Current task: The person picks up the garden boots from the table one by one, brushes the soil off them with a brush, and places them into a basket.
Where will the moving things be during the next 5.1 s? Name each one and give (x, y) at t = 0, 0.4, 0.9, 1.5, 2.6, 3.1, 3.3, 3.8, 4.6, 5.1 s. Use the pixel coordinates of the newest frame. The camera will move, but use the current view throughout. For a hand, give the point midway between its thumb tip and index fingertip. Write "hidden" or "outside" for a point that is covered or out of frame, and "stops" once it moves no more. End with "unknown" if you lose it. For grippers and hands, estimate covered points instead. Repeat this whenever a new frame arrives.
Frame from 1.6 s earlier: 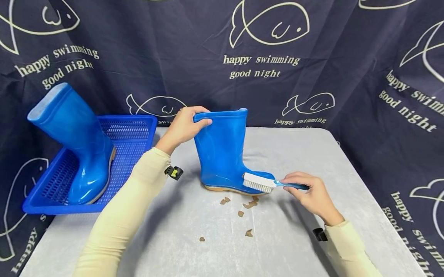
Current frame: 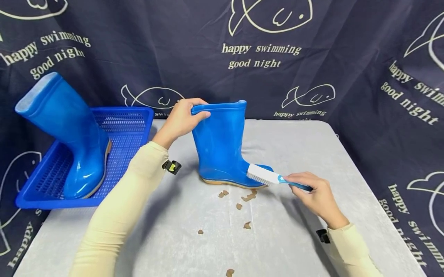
blue rubber garden boot: (223, 149) (224, 149) (224, 145) (225, 146) (228, 146) (218, 125) (217, 126) (224, 147) stops
white brush with blue handle: (278, 178) (277, 170) (281, 171) (283, 173) (297, 171) (299, 166) (297, 164) (280, 159) (258, 149) (254, 137)
left hand: (213, 110) (214, 110) (219, 100) (213, 106) (237, 101) (229, 71) (232, 73) (244, 103) (234, 120) (223, 106)
right hand: (292, 183) (291, 177) (295, 176) (298, 179) (311, 179) (314, 173) (311, 170) (296, 164) (272, 153) (267, 141)

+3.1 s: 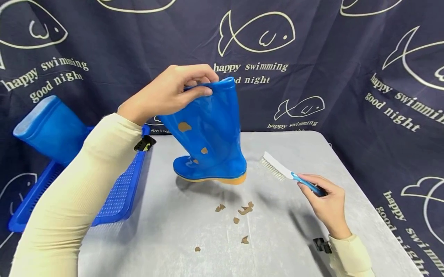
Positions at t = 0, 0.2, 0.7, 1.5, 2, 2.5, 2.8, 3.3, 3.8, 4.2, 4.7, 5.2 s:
blue rubber garden boot: (210, 138) (208, 139) (217, 159) (219, 161) (217, 160) (215, 157) stops
white brush with blue handle: (291, 175) (289, 173) (272, 169) (251, 159) (246, 148) (239, 140) (241, 151) (235, 144) (248, 157) (241, 154) (257, 168) (247, 169)
left hand: (218, 88) (220, 90) (234, 116) (225, 133) (215, 120) (212, 115) stops
right hand: (306, 181) (303, 179) (288, 173) (265, 164) (259, 152) (251, 143) (254, 153) (248, 147) (260, 159) (253, 157) (269, 171) (261, 171)

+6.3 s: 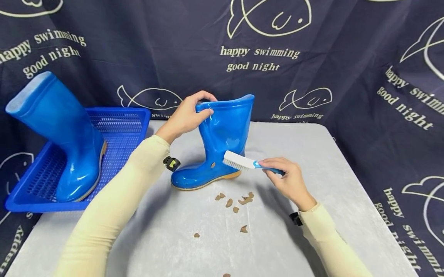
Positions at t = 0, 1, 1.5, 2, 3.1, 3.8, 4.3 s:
white brush with blue handle: (254, 165) (258, 168) (246, 153) (237, 142) (234, 152) (237, 149) (247, 164)
left hand: (217, 106) (218, 106) (217, 102) (219, 91) (217, 93) (216, 94) (221, 94)
right hand: (267, 166) (270, 171) (259, 157) (249, 146) (247, 153) (250, 151) (259, 165)

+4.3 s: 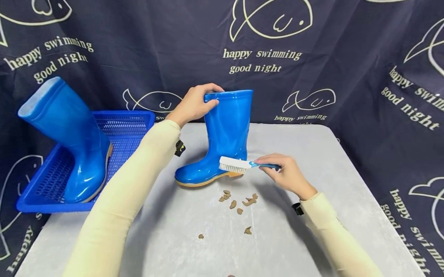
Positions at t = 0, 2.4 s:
white brush with blue handle: (250, 165) (294, 159)
right hand: (262, 166) (303, 166)

